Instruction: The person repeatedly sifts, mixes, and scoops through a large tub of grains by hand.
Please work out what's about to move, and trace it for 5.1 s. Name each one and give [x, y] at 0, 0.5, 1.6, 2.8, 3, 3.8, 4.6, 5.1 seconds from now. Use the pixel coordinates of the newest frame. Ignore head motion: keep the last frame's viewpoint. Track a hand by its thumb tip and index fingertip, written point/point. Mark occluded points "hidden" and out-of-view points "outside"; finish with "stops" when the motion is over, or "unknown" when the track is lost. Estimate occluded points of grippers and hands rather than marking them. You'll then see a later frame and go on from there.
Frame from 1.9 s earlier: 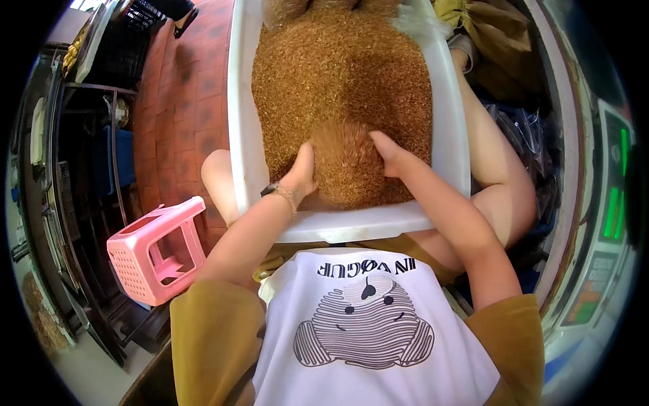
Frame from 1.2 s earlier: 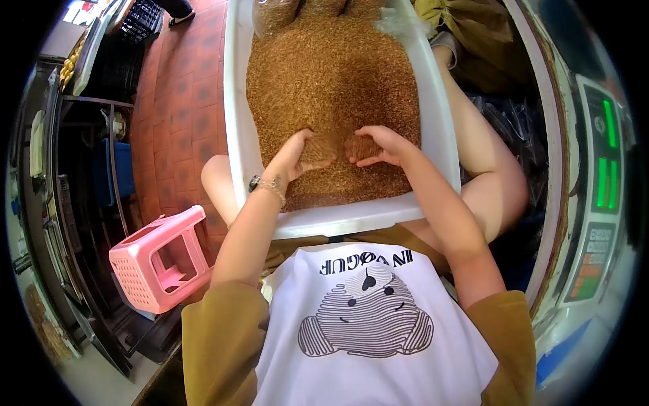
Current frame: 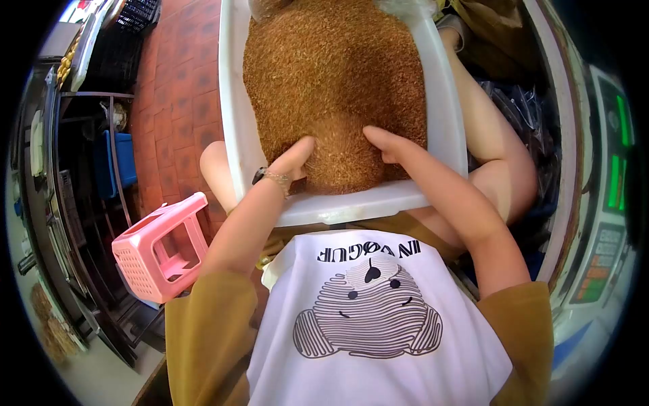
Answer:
brown grains: [340, 127] [336, 96] [339, 101] [336, 105] [336, 97] [337, 103] [334, 104] [332, 95]
left hand: [322, 141]/[332, 143] [289, 100]/[307, 97] [317, 114]/[333, 116] [317, 104]/[338, 107] [299, 76]/[308, 80] [309, 85]/[333, 86] [316, 109]/[338, 109] [313, 106]/[305, 99]
right hand: [357, 130]/[345, 134] [377, 82]/[358, 87] [358, 97]/[340, 108] [359, 99]/[346, 107] [363, 70]/[358, 81] [354, 78]/[333, 85] [348, 101]/[335, 109] [345, 97]/[354, 95]

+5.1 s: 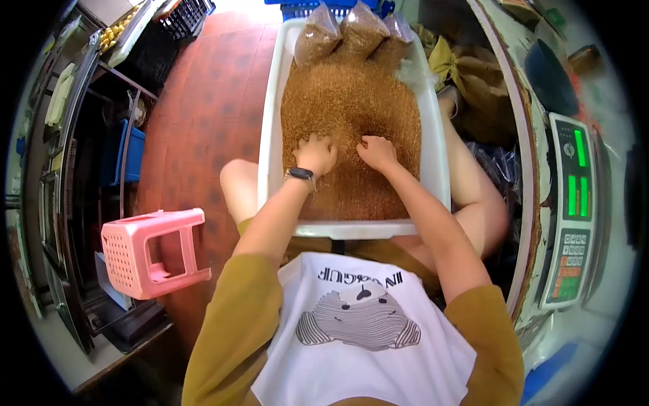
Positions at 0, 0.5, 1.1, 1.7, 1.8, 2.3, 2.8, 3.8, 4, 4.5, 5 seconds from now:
left hand: [334, 145]/[327, 139] [336, 106]/[349, 111] [322, 148]/[334, 155] [331, 119]/[320, 104] [328, 139]/[316, 131] [329, 133]/[346, 144] [335, 129]/[327, 113] [344, 108]/[329, 105] [345, 120]/[331, 119] [324, 132]/[330, 137] [302, 140]/[314, 143]
right hand: [359, 143]/[365, 144] [367, 104]/[353, 108] [365, 148]/[355, 156] [366, 123]/[369, 116] [369, 141]/[373, 135] [368, 140]/[356, 147] [366, 133]/[364, 122] [349, 116]/[361, 110] [348, 128]/[362, 121] [357, 136]/[355, 140] [376, 132]/[369, 133]

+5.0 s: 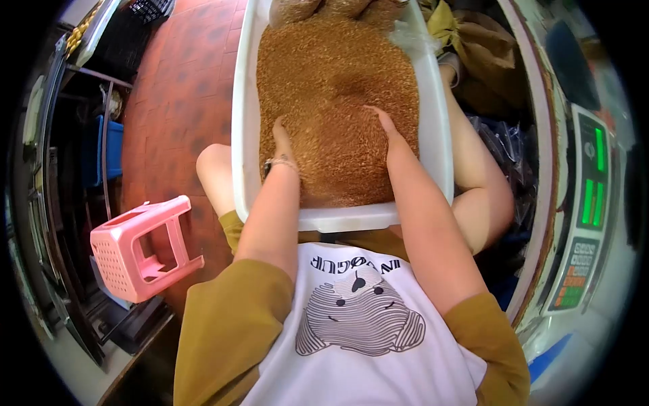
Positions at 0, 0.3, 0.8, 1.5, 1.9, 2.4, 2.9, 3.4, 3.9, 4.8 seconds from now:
brown grains: [335, 127] [328, 115] [317, 111] [330, 106] [339, 108] [341, 117] [346, 125] [348, 131] [339, 136] [338, 122]
left hand: [282, 117]/[296, 119] [283, 120]/[297, 121] [292, 103]/[312, 97] [288, 82]/[285, 79] [299, 117]/[288, 113] [309, 121]/[294, 114] [307, 116]/[295, 118] [300, 116]/[313, 122] [291, 118]/[298, 122] [289, 123]/[301, 121]
right hand: [367, 104]/[358, 104] [371, 107]/[359, 111] [353, 97]/[337, 94] [374, 78]/[371, 75] [388, 106]/[392, 107] [374, 107]/[384, 113] [374, 113]/[372, 125] [369, 112]/[358, 119] [378, 110]/[373, 110] [376, 110]/[367, 113]

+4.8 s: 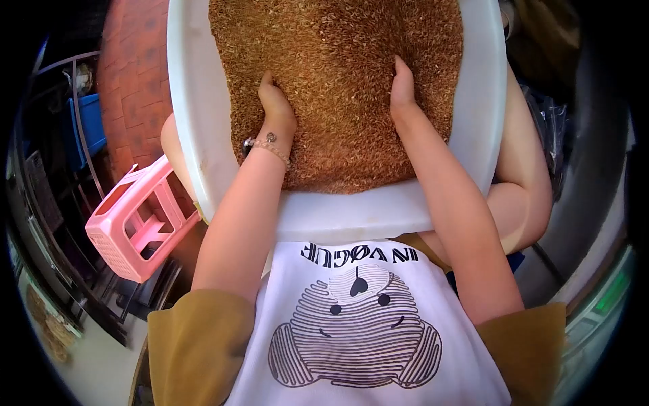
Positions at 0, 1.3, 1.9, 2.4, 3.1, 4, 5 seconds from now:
brown grains: [337, 91] [338, 67] [319, 46] [328, 57] [336, 49] stops
right hand: [397, 53]/[383, 53] [398, 58]/[388, 69] [353, 34]/[362, 34] [275, 8]/[272, 0] [273, 27]/[276, 24] [295, 135]/[299, 140] [591, 55]/[583, 49]

